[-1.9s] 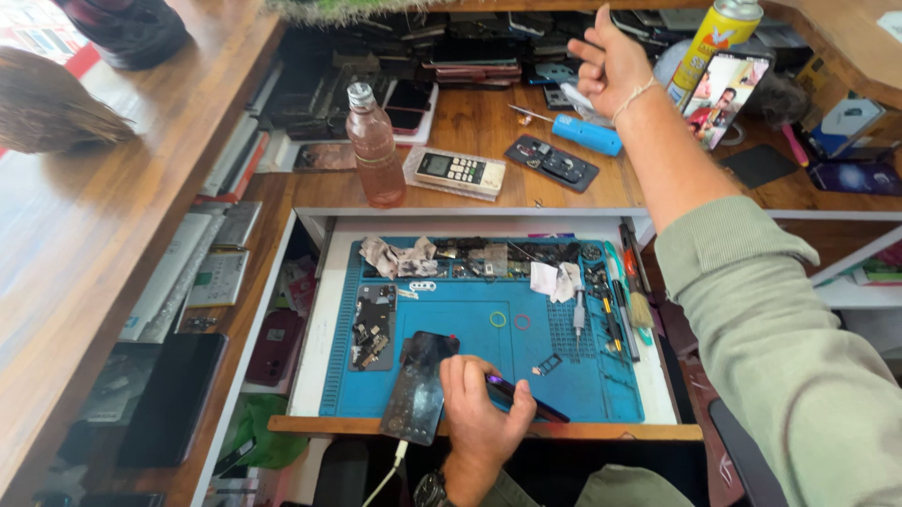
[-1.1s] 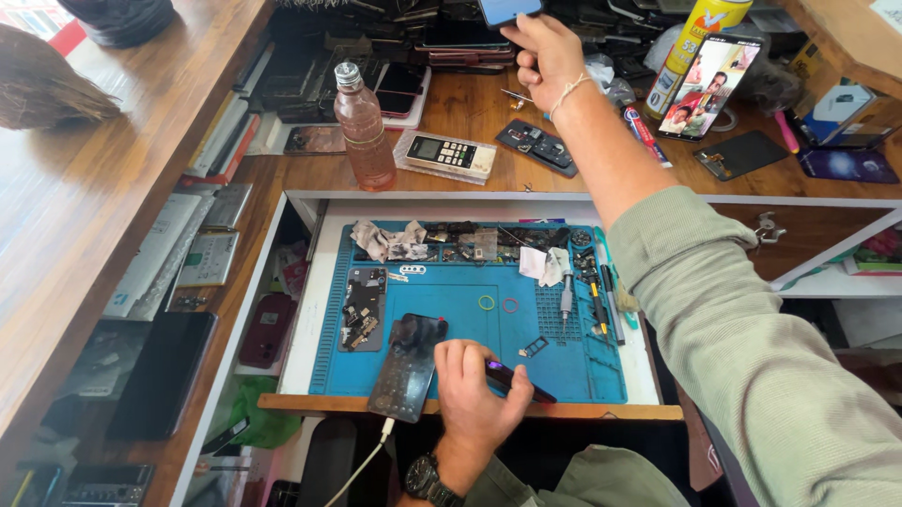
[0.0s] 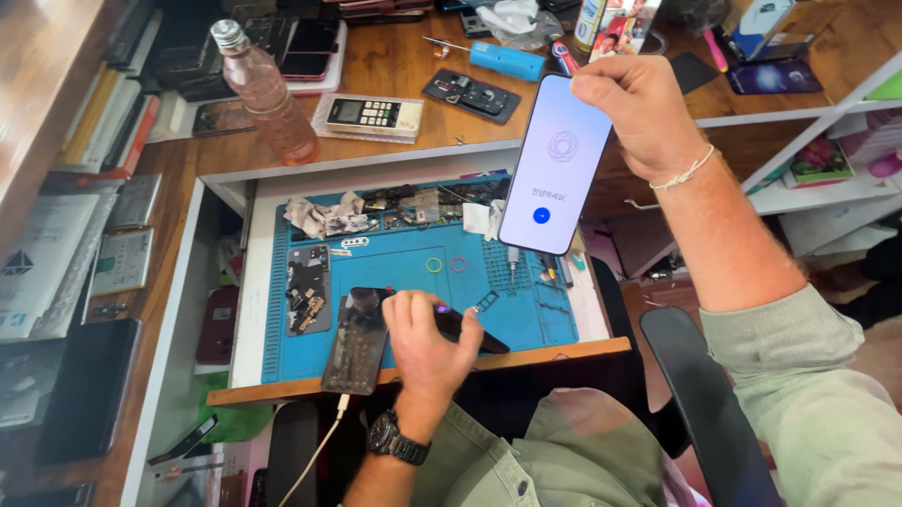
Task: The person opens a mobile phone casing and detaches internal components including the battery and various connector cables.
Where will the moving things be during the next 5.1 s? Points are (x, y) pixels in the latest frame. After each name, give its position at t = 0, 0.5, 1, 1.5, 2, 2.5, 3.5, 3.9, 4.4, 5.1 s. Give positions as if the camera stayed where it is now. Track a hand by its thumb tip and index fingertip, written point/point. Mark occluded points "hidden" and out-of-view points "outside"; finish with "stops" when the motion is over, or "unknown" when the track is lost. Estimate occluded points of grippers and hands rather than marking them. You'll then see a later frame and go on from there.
black smartphone with blue-edged casing: (465, 330) (460, 330) (458, 327) (458, 321) (459, 320) (450, 297) stops
purple-grey smartphone with round camera: (555, 165) (614, 232) (722, 208) hidden hidden hidden hidden hidden hidden hidden
small black pry pick: hidden hidden hidden hidden hidden hidden (492, 315) (484, 314) (481, 302) (472, 293)
left hand: (468, 310)/(442, 308) (460, 311)/(435, 309) (459, 310)/(434, 304) (456, 304)/(431, 299) (456, 296)/(429, 291) (447, 265)/(418, 258) stops
right hand: (578, 85)/(568, 85) (683, 229)/(685, 211) (821, 240)/(844, 249) outside outside (637, 207)/(623, 182) (496, 321)/(495, 312) (487, 320)/(487, 309) (483, 310)/(486, 303) (477, 297)/(478, 291)

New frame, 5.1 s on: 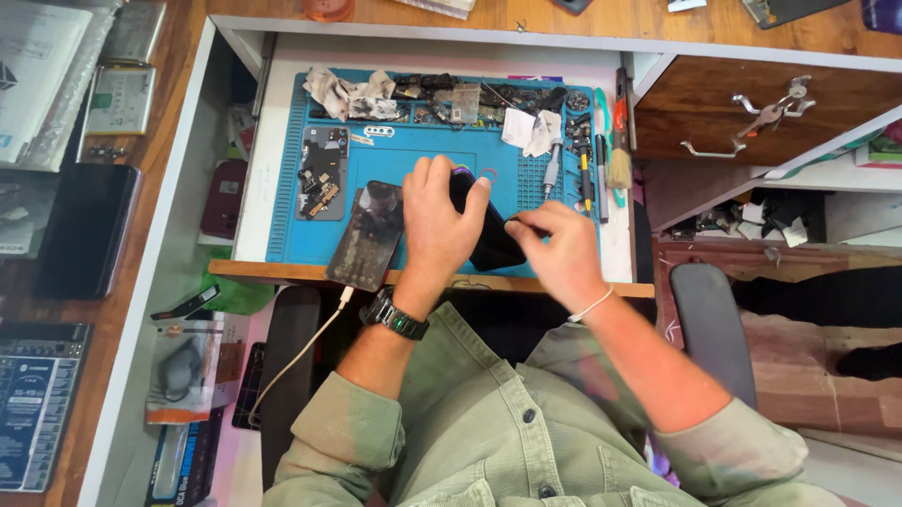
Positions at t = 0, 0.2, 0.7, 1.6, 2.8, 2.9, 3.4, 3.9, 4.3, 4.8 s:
black smartphone with blue-edged casing: (485, 225) (482, 223) (487, 225) (496, 230) (504, 232) (507, 232) (504, 237) (514, 227) (525, 221) (513, 222)
small black pry pick: (509, 223) (504, 218) (506, 214) (514, 218) (519, 211) (521, 212) (513, 199) (511, 185) (550, 205) (565, 229)
left hand: (484, 180)/(458, 179) (482, 183)/(457, 182) (464, 176)/(458, 183) (489, 177)/(477, 181) (497, 182)/(496, 187) (496, 181)/(494, 186) (490, 180)/(490, 189) (498, 180)/(494, 182) (546, 231)/(534, 179) (540, 225)/(515, 178)
right hand: (513, 228)/(516, 221) (502, 228)/(507, 219) (508, 220)/(510, 216) (518, 227)/(520, 216) (521, 221)/(525, 208) (525, 221)/(528, 208) (515, 205)/(522, 196) (519, 198)/(521, 183) (551, 218)/(556, 203) (566, 242)/(566, 233)

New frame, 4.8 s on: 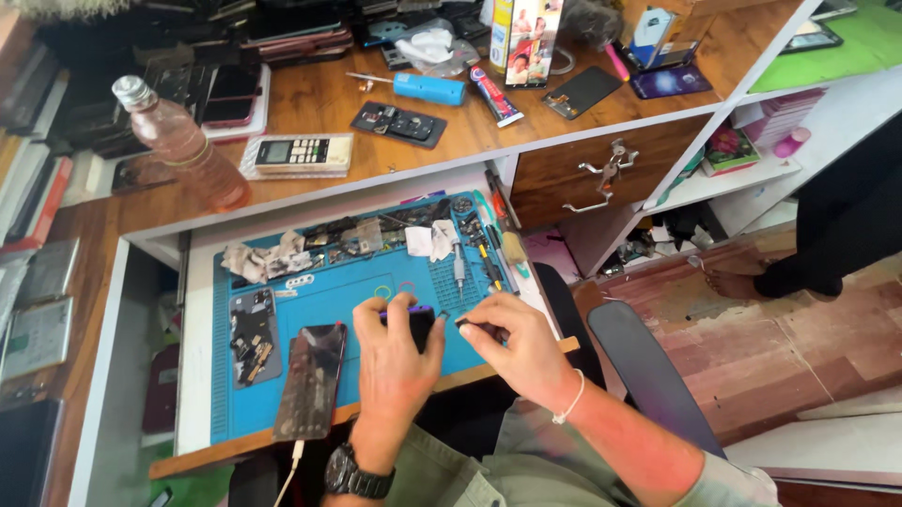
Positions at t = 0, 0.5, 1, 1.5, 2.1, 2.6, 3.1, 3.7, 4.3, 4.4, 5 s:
black smartphone with blue-edged casing: (419, 331) (422, 330) (423, 328) (425, 322) (423, 330) (424, 331) (427, 331) (431, 336) (439, 326) (439, 321) (415, 341)
small black pry pick: (462, 323) (447, 309) (440, 307) (437, 299) (433, 308) (430, 309) (427, 307) (429, 313) (433, 301) (445, 298) (479, 338)
left hand: (442, 325)/(408, 295) (439, 327)/(412, 302) (439, 321)/(414, 302) (440, 312)/(415, 298) (448, 324)/(386, 289) (449, 324)/(396, 289) (454, 319)/(399, 286) (464, 337)/(411, 298) (458, 336)/(414, 296) (451, 340)/(413, 304) (413, 330)/(393, 323)
right hand: (467, 334)/(465, 325) (454, 315)/(448, 304) (447, 312)/(445, 301) (448, 315)/(435, 298) (442, 313)/(438, 301) (439, 315)/(435, 304) (441, 317)/(428, 301) (440, 316)/(435, 305) (441, 303)/(438, 294) (455, 301)/(452, 293) (483, 342)/(479, 333)

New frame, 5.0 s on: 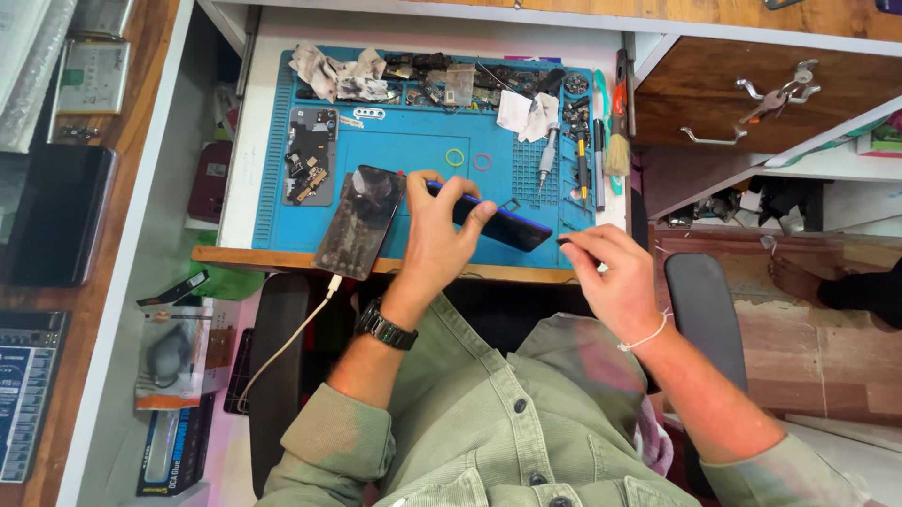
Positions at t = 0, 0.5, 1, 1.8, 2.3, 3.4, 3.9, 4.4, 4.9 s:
small black pry pick: (564, 241) (557, 231) (554, 228) (547, 225) hidden (517, 213) (510, 209) (503, 205) (480, 195)
left hand: (496, 207)/(475, 192) (493, 205)/(476, 195) (495, 203)/(484, 195) (491, 201)/(482, 196) (491, 201)/(482, 196) (489, 203)/(477, 192) (470, 194)/(472, 188) (456, 191)/(450, 174) (452, 190)/(450, 178)
right hand: (566, 247)/(565, 236) (561, 238)/(563, 228) (558, 236)/(558, 224) (556, 234)/(550, 222) (536, 239)/(524, 217) (527, 220)/(525, 208) (518, 225)/(509, 205) (511, 212)/(508, 200) (486, 203)/(483, 192)

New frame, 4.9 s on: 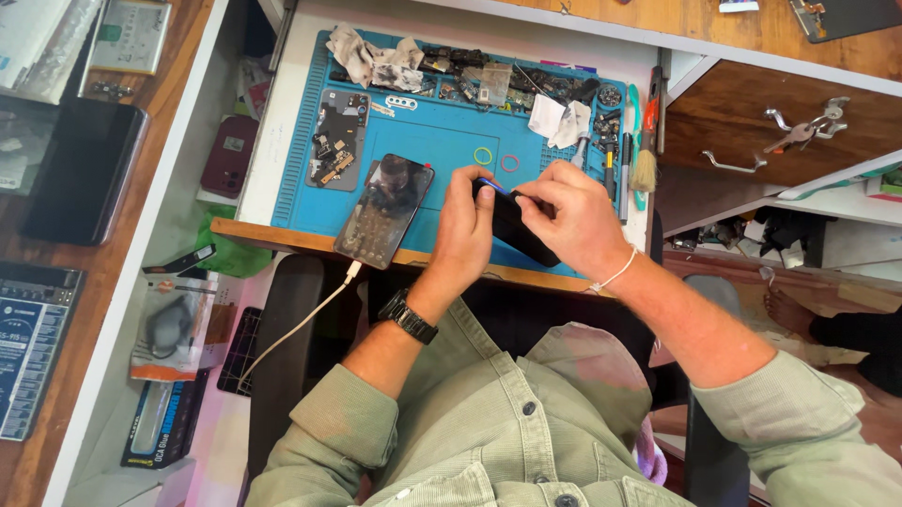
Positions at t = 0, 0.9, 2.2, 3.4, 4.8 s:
black smartphone with blue-edged casing: (514, 224) (509, 214) (543, 200) (536, 187) (470, 211)
left hand: (487, 187)/(486, 175) (489, 186)/(483, 169) (558, 177)/(511, 115) (542, 151)/(513, 112) (436, 174)/(453, 168)
right hand: (521, 204)/(520, 192) (529, 207)/(525, 188) (581, 250)/(566, 214) (559, 233)/(559, 197) (563, 225)/(555, 207)

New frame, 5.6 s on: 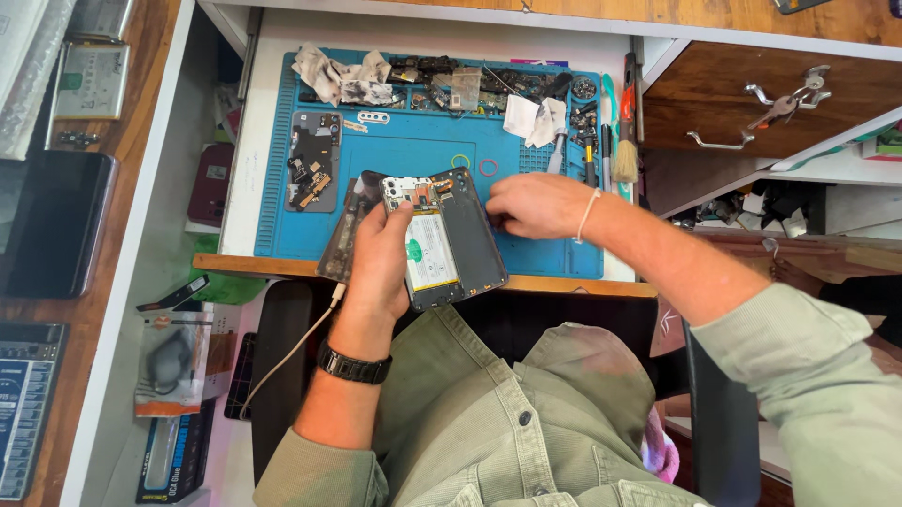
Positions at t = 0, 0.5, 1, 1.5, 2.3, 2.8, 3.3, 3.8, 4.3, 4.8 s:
black smartphone with blue-edged casing: (440, 239) (444, 246) (484, 225) (492, 223) (488, 230) (379, 245) (390, 248) (459, 230) (484, 204) (482, 207)
small black SIM tray: (496, 221) (494, 215) (510, 186) (500, 182) (504, 179) (546, 220) hidden hidden hidden hidden
left hand: (405, 203)/(421, 194) (411, 210)/(427, 201) (450, 192)/(466, 184) (458, 189)/(474, 179) (459, 191)/(477, 181) (334, 217)/(352, 199) (341, 219)/(359, 202) (418, 192)/(434, 178) (464, 164)/(478, 155) (461, 163)/(473, 157)
right hand: (509, 227)/(504, 222) (514, 236)/(512, 226) (512, 189)/(517, 183) (499, 190)/(497, 180) (493, 188)/(496, 184) (544, 230)/(538, 222) (519, 257)/(527, 251) (664, 252)/(677, 248) (647, 251)/(653, 244) (629, 247)/(629, 237)

